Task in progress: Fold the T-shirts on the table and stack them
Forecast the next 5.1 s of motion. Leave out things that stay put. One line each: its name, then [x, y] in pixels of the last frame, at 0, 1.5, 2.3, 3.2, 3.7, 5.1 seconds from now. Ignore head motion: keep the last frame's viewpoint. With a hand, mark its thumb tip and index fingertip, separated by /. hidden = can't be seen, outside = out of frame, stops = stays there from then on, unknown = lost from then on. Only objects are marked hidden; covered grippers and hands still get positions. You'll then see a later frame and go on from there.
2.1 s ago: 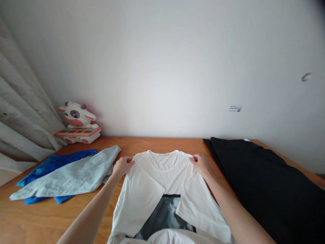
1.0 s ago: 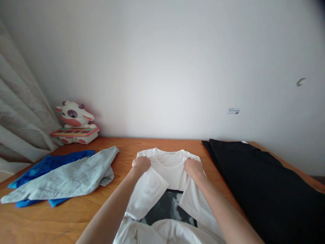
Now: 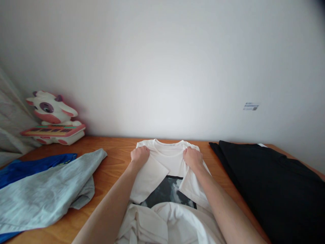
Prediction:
white T-shirt with dark print: [168, 191] [167, 201] [170, 211] stops
left hand: [146, 148]/[144, 151] [139, 157]/[141, 154] [138, 191]/[143, 179] [141, 164]/[141, 157] [150, 183]/[151, 170] [200, 198]/[201, 192]
right hand: [186, 151]/[188, 152] [193, 214]/[194, 193] [194, 214]/[194, 192] [195, 213]/[194, 194] [214, 201]/[207, 196] [211, 207]/[204, 192]

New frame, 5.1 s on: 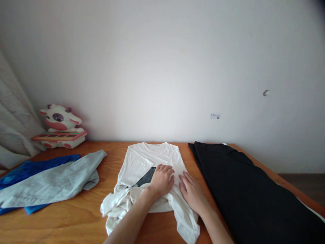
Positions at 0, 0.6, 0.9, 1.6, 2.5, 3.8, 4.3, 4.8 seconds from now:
white T-shirt with dark print: [151, 180] [153, 183] [151, 186] [149, 197] [147, 204] [153, 197] [151, 191] [149, 193]
left hand: [173, 176]/[175, 173] [124, 206]/[126, 190] [127, 204]/[122, 198] unknown
right hand: [181, 183]/[179, 176] [182, 182]/[180, 178] [182, 184]/[180, 183] [192, 205]/[191, 206] [194, 198]/[195, 212] [171, 165]/[174, 158] [168, 160]/[171, 155] [184, 186]/[193, 188]

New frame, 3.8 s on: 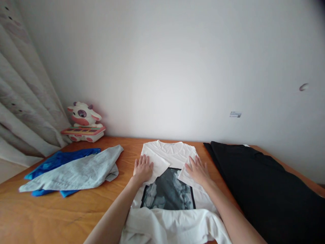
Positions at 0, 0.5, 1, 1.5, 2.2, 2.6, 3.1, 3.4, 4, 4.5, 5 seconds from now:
white T-shirt with dark print: [169, 195] [167, 188] [167, 190] [168, 190] [168, 190] [167, 189] [167, 189] [167, 189] [169, 195] [168, 215] [168, 218]
left hand: [151, 163]/[148, 157] [148, 157]/[148, 154] [136, 185]/[130, 189] [140, 188]/[137, 181] [143, 186]/[144, 178] [143, 199]/[147, 176] [145, 199]/[148, 173] [144, 188]/[147, 172] [117, 232]/[120, 223] outside outside
right hand: [187, 164]/[190, 157] [183, 159]/[186, 154] [203, 187]/[212, 190] [211, 189]/[211, 179] [199, 168]/[197, 163] [183, 155]/[189, 151] [185, 164]/[189, 158] [192, 181]/[190, 180] [231, 227]/[221, 211] [260, 235]/[247, 229] outside

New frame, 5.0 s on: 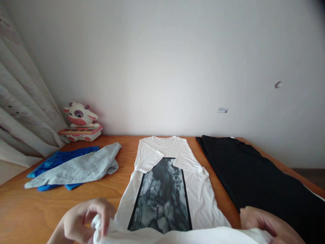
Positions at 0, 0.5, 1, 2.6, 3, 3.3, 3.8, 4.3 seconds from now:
white T-shirt with dark print: [162, 197] [168, 188] [168, 181] hidden [164, 200] [166, 197] stops
left hand: outside [128, 188]/[120, 193] [114, 192]/[119, 191] unknown
right hand: outside/[254, 237] [216, 187]/[214, 188] [226, 210]/[219, 196] unknown

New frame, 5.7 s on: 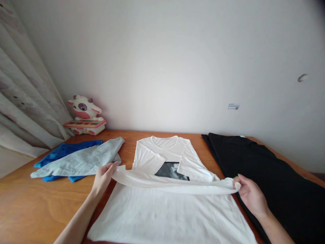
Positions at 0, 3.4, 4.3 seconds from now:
white T-shirt with dark print: [169, 194] [165, 187] [165, 187]
left hand: [120, 163]/[110, 174] [133, 144]/[134, 146] [124, 191]/[125, 185]
right hand: [238, 173]/[240, 189] [198, 145]/[201, 151] [227, 199]/[229, 202]

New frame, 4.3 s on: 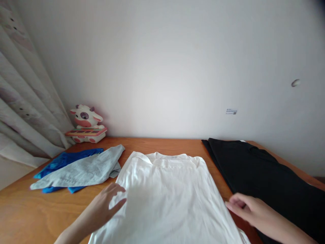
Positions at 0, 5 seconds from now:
left hand: [124, 202]/[125, 196] [117, 202]/[116, 201]
right hand: [230, 208]/[233, 212] [238, 207]/[235, 207]

